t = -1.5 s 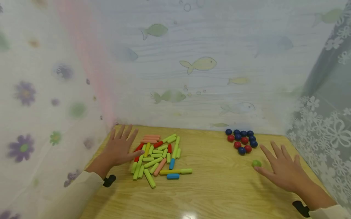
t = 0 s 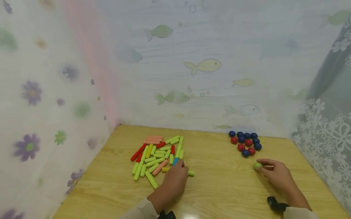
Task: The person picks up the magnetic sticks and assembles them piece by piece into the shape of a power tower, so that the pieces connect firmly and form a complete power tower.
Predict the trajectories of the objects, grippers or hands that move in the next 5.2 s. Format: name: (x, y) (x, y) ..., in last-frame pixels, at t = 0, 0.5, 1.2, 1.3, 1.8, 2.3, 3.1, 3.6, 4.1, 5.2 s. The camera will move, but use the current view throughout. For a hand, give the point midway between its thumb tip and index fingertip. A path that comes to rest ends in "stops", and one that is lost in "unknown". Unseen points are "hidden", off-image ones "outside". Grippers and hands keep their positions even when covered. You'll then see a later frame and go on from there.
green magnetic ball: (258, 166) (231, 170) (207, 174) (206, 174) (205, 175) (201, 176) (197, 178) (192, 173) stops
short lime green stick: (190, 173) (191, 174) (196, 177) (196, 177) (196, 179) (195, 187) (196, 190) (192, 188) (195, 187) (196, 186)
short lime green stick: (182, 155) (182, 155) (182, 155) (182, 155) (182, 155) (182, 155) (182, 155) (182, 155) (192, 161) (201, 172)
left hand: (185, 175) (187, 176) (195, 180) (195, 180) (196, 180) (198, 175) (195, 177) (192, 173) stops
right hand: (254, 163) (228, 168) (204, 172) (203, 173) (203, 173) (201, 175) (200, 162) (183, 154) (194, 161) (203, 170)

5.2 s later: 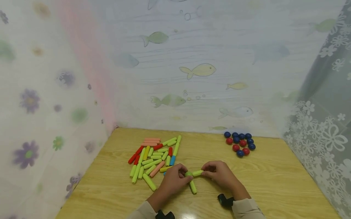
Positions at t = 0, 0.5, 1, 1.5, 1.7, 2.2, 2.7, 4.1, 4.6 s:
green magnetic ball: (189, 175) (188, 175) (188, 175) (188, 175) (188, 174) (188, 175) (188, 175) (191, 161) (191, 162)
short lime green stick: (192, 187) (193, 187) (193, 187) (193, 187) (193, 187) (192, 188) (193, 188) (190, 171) (190, 166)
short lime green stick: (197, 173) (197, 173) (197, 173) (197, 173) (197, 172) (197, 173) (197, 173) (200, 164) (200, 165)
dark blue magnetic ball: (240, 153) (240, 153) (240, 153) (239, 156) (232, 158) (213, 165) (206, 169) (209, 168) (209, 167)
short lime green stick: (168, 161) (168, 161) (168, 161) (168, 161) (168, 161) (168, 161) (168, 161) (170, 158) (202, 176)
left hand: (189, 174) (190, 174) (190, 174) (189, 174) (189, 174) (190, 174) (190, 174) (170, 162) (199, 177)
right hand: (200, 171) (213, 158) (234, 150) (234, 154) (228, 156) (210, 163) (204, 167) (208, 167) (208, 165)

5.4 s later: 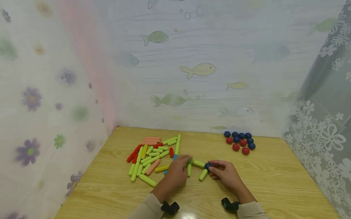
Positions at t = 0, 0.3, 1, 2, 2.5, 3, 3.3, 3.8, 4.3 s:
green magnetic ball: (190, 161) (190, 165) (191, 169) (190, 174) (190, 174) (190, 174) (190, 174) (190, 174) (192, 176)
short lime green stick: (189, 170) (191, 175) (195, 177) (198, 182) (199, 180) (199, 180) (199, 180) (200, 178) (202, 178)
red magnetic ball: (246, 151) (246, 151) (246, 151) (243, 153) (214, 186) (210, 184) (210, 183) (210, 183) (212, 179)
left hand: (187, 161) (189, 166) (190, 170) (192, 175) (191, 174) (192, 174) (192, 174) (192, 175) (178, 168)
right hand: (207, 164) (208, 164) (208, 164) (238, 152) (213, 186) (207, 184) (207, 183) (207, 182) (210, 179)

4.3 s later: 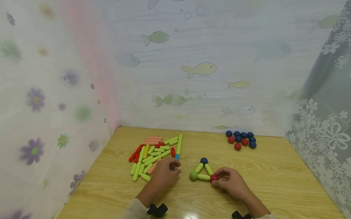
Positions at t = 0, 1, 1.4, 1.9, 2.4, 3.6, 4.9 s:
green magnetic ball: (193, 176) (195, 176) (195, 176) (195, 176) (195, 176) (195, 177) (190, 164)
short lime green stick: (203, 177) (205, 176) (205, 176) (205, 176) (205, 176) (204, 176) (197, 170)
red magnetic ball: (214, 178) (215, 177) (215, 177) (215, 178) (215, 178) hidden (205, 178)
short blue stick: hidden (182, 169) (195, 169) (195, 170) (195, 169) (195, 171) (191, 158)
red magnetic ball: (237, 147) (237, 147) (237, 147) (237, 147) (237, 147) (195, 163) (191, 151)
left hand: (180, 167) (182, 169) (194, 169) (195, 172) (195, 172) (195, 171) (176, 150)
right hand: (211, 178) (212, 176) (212, 176) (229, 154) (233, 146) (202, 165) (204, 177)

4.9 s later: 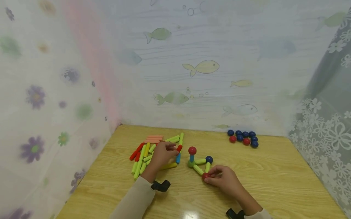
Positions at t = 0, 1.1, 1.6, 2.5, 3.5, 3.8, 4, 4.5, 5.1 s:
green magnetic ball: (191, 164) hidden hidden (192, 161) (192, 160) (192, 161) (195, 157) (201, 157) (201, 157)
short lime green stick: (199, 170) hidden hidden hidden hidden hidden hidden (196, 162) (194, 161)
dark blue magnetic ball: (209, 159) (207, 161) (208, 161) (211, 164) (211, 164) (211, 164) (213, 165) (210, 173) (205, 175)
short lime green stick: (207, 167) (206, 165) (205, 166) (207, 170) (207, 170) (207, 170) (205, 169) (200, 172) (195, 171)
red magnetic ball: (206, 177) (204, 179) (203, 178) (202, 179) (199, 175) (198, 174) (198, 174) (190, 170) (187, 167)
short blue stick: (192, 158) (190, 157) (190, 157) (193, 155) (193, 155) (193, 155) (197, 151) (202, 152) (202, 152)
red magnetic ball: (192, 150) (190, 149) (190, 149) (193, 148) (193, 148) (193, 148) (198, 144) (203, 144) (204, 146)
short red stick: (179, 148) (204, 171) (203, 172) (202, 172) (202, 173) (203, 173) (198, 169) (191, 165) (187, 162)
red magnetic ball: (247, 142) (247, 142) (247, 142) (241, 148) (204, 165) (204, 165) (199, 162) (192, 159) (188, 156)
left hand: (177, 149) (203, 171) (203, 173) (202, 174) (203, 175) (202, 175) (196, 170) (153, 163) (155, 161)
right hand: (205, 177) (201, 177) (224, 156) (238, 146) (204, 165) (209, 164) (212, 167) (208, 173) (204, 175)

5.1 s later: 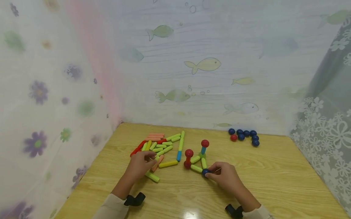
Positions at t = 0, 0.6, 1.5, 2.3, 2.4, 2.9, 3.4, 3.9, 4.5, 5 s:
short lime green stick: (155, 158) (193, 171) (207, 167) (207, 167) (207, 167) (207, 167) (207, 167) (207, 167) (207, 167) (210, 167)
red magnetic ball: (233, 137) (233, 137) (233, 137) (233, 137) (233, 137) (233, 138) (226, 143) (222, 145) (209, 160) (212, 160)
left hand: (156, 158) (192, 168) (202, 170) (187, 163) (187, 163) (187, 163) (188, 164) (187, 163) (187, 163) (184, 164)
right hand: (205, 173) (204, 173) (204, 173) (229, 140) (229, 140) (230, 140) (227, 144) (218, 145) (207, 160) (208, 167)

